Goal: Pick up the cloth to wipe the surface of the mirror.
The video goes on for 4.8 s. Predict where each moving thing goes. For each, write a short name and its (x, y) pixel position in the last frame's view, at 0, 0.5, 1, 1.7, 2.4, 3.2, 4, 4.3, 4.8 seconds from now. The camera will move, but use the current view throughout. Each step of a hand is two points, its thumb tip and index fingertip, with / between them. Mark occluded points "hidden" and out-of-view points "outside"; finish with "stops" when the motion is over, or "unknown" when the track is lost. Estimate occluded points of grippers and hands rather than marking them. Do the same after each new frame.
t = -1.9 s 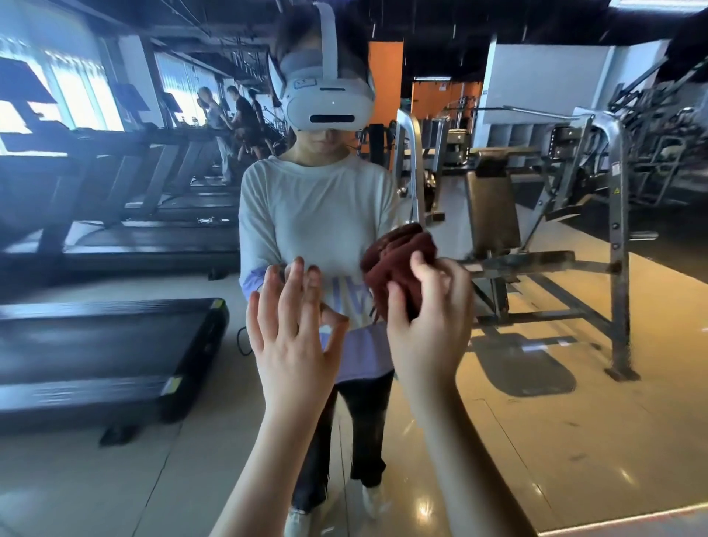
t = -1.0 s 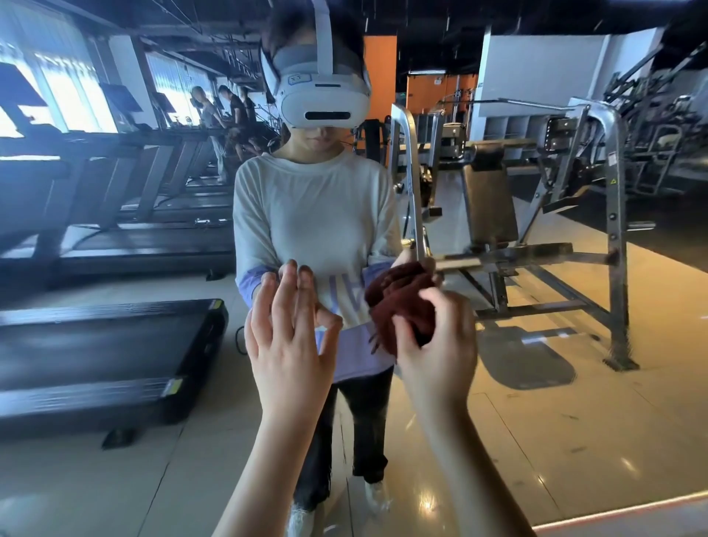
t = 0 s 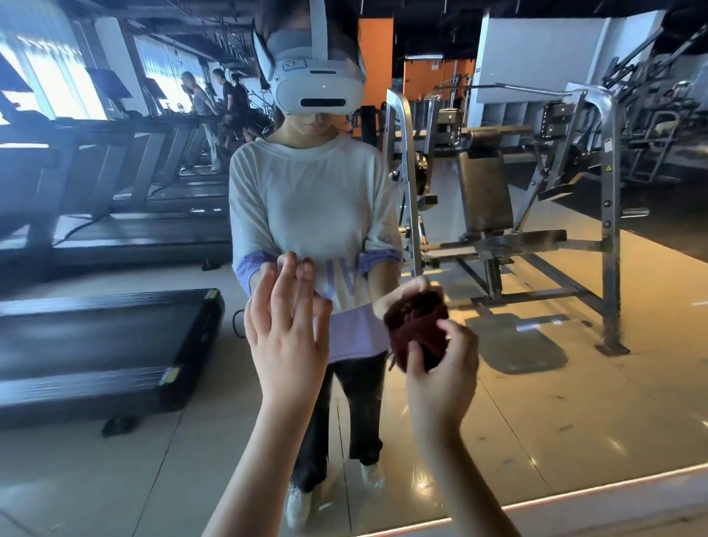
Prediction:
dark red cloth: (418, 331) (405, 353) (423, 313) (416, 256) (446, 276) (440, 322) (460, 344) (491, 320) (494, 280)
left hand: (315, 294)/(295, 262) (336, 309)/(299, 266) (332, 307)/(297, 265) (366, 300)/(344, 253) (366, 300)/(346, 255) (366, 300)/(345, 257) (384, 310)/(369, 268) stops
right hand: (409, 345)/(436, 323) (400, 366)/(420, 343) (421, 319)/(443, 299) (422, 260)/(432, 236) (442, 287)/(464, 262) (435, 333)/(459, 309) (454, 356)/(478, 334) (489, 326)/(518, 308) (495, 286)/(519, 265)

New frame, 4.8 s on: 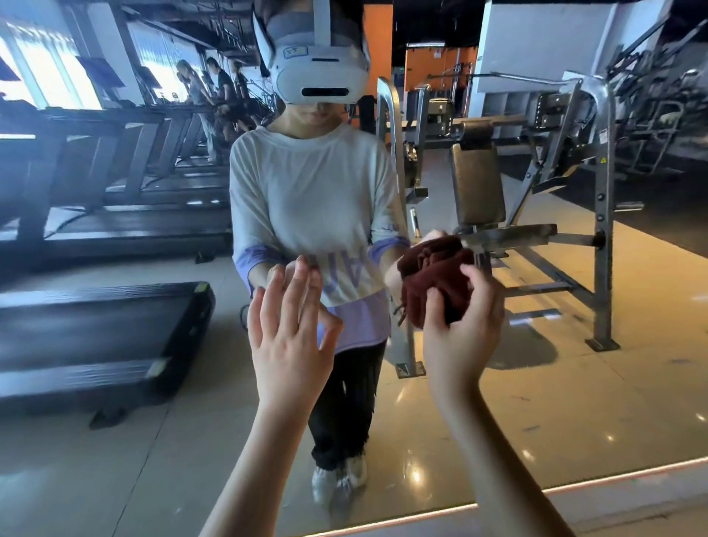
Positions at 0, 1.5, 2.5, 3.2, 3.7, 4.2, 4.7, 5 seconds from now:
dark red cloth: (436, 281) (459, 237) (495, 286) (449, 337) (475, 344) (480, 326) (489, 261) (507, 238)
left hand: (328, 311)/(306, 269) (379, 287)/(352, 237) (378, 288)/(353, 245) (387, 296)/(355, 253) (387, 296)/(354, 255) (387, 298)/(358, 254) (415, 289)/(397, 239) (428, 280)/(413, 232)
right hand: (437, 287)/(460, 265) (460, 241)/(481, 211) (492, 295)/(523, 275) (447, 346)/(474, 325) (473, 353)/(501, 337) (476, 333)/(502, 311) (495, 268)/(511, 240) (510, 250)/(530, 220)

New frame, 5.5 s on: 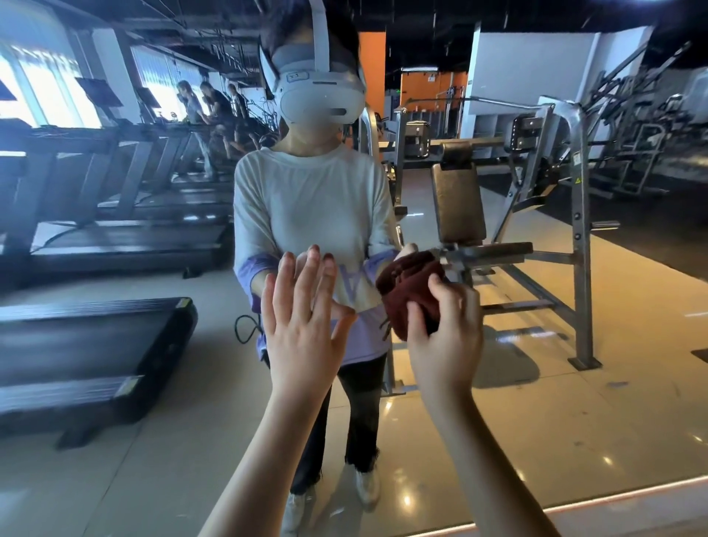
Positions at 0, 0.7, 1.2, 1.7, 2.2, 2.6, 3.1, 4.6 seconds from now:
dark red cloth: (412, 293) (418, 330) (407, 356) (447, 352) (430, 361) (433, 359) (436, 330) (506, 297)
left hand: (343, 304)/(319, 258) (343, 304)/(321, 259) (342, 304)/(319, 260) (342, 304)/(321, 260) (344, 304)/(323, 260) (342, 303)/(323, 263) (356, 307)/(339, 268) (386, 303)/(372, 258)
right hand: (413, 301)/(428, 277) (417, 338)/(443, 318) (406, 367)/(427, 341) (447, 360)/(473, 341) (426, 371)/(451, 351) (430, 368)/(456, 348) (434, 336)/(457, 313) (505, 306)/(528, 284)

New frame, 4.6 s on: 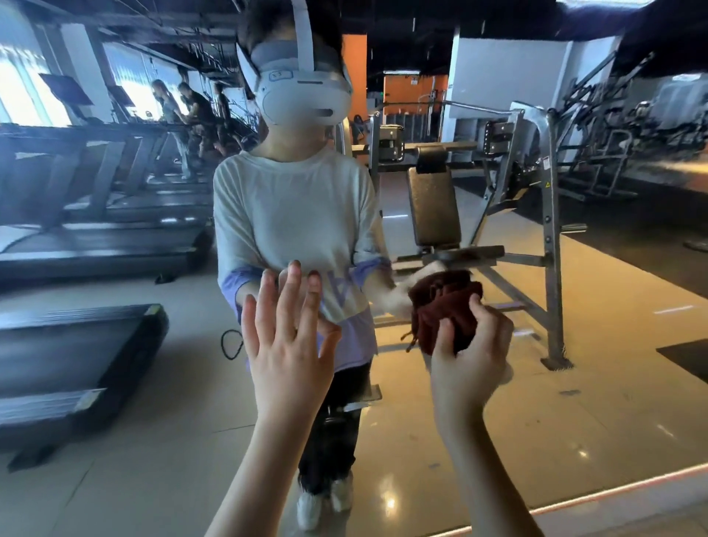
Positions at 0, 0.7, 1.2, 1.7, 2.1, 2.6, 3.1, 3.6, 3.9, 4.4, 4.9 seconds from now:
dark red cloth: (446, 312) (448, 349) (447, 357) (445, 334) (462, 279) (488, 262) (513, 305) (494, 344) (543, 321) (550, 271) (558, 283)
left hand: (325, 319)/(302, 274) (332, 326)/(323, 285) (359, 336)/(340, 297) (353, 331)/(337, 296) (392, 319)/(374, 276) (403, 311)/(392, 269) (409, 311)/(390, 268) (413, 309)/(395, 272) (450, 318)/(451, 278) (449, 319)/(453, 282) (464, 319)/(452, 282)
right hand: (445, 321)/(468, 298) (451, 355)/(477, 334) (445, 367)/(469, 344) (451, 340)/(468, 316) (472, 286)/(484, 259) (497, 269)/(510, 243) (520, 312)/(541, 290) (492, 357)/(517, 331) (548, 328)/(575, 306) (562, 275)/(576, 249) (568, 292)/(581, 263)

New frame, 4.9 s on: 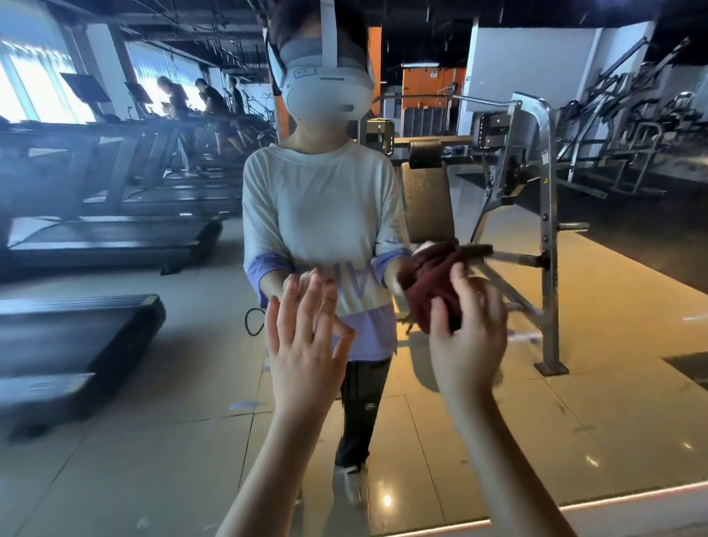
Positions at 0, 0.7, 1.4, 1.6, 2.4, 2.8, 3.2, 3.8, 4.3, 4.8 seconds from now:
dark red cloth: (433, 286) (440, 347) (446, 350) (424, 355) (481, 280) (500, 288) (474, 336) (528, 331) (546, 318) (543, 266)
left hand: (343, 321)/(322, 282) (352, 333)/(336, 297) (349, 333)/(335, 297) (350, 333)/(334, 296) (402, 314)/(384, 281) (410, 314)/(387, 279) (408, 314)/(387, 279) (408, 317)/(399, 283) (449, 320)/(450, 281) (449, 320)/(450, 282)
right hand: (442, 296)/(457, 265) (438, 359)/(467, 331) (447, 357)/(477, 338) (423, 368)/(444, 339) (494, 284)/(502, 256) (508, 296)/(521, 266) (474, 347)/(497, 316) (531, 337)/(563, 318) (549, 324)/(580, 301) (559, 272)/(574, 241)

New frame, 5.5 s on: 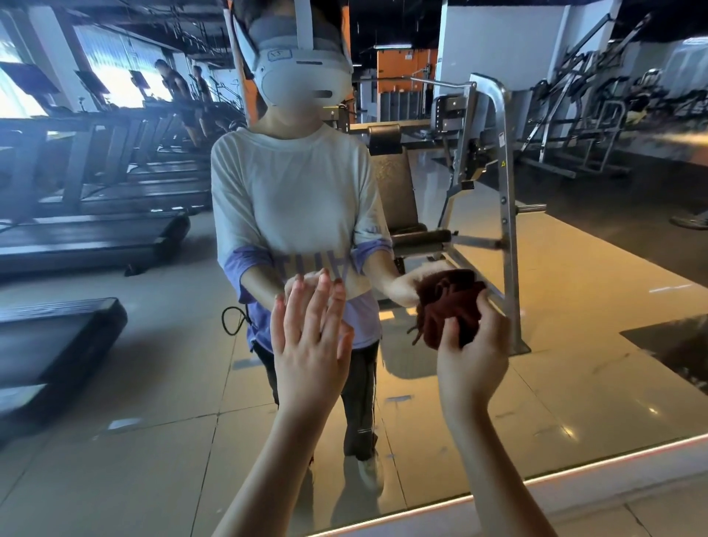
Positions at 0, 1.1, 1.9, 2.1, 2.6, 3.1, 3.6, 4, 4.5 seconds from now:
dark red cloth: (450, 308) (501, 239) (518, 244) (458, 287) (456, 322) (474, 335) (515, 298) (542, 255) (558, 257)
left hand: (339, 320)/(327, 280) (377, 299)/(368, 263) (384, 301)/(371, 264) (394, 301)/(374, 265) (393, 304)/(371, 266) (390, 303)/(365, 268) (408, 297)/(374, 267) (412, 297)/(372, 265) (464, 286)/(447, 247)
right hand: (449, 320)/(478, 295) (509, 245)/(537, 220) (527, 251)/(548, 227) (472, 296)/(480, 267) (458, 335)/(480, 306) (480, 344)/(504, 322) (516, 307)/(546, 284) (546, 261)/(566, 237) (568, 267)/(582, 243)

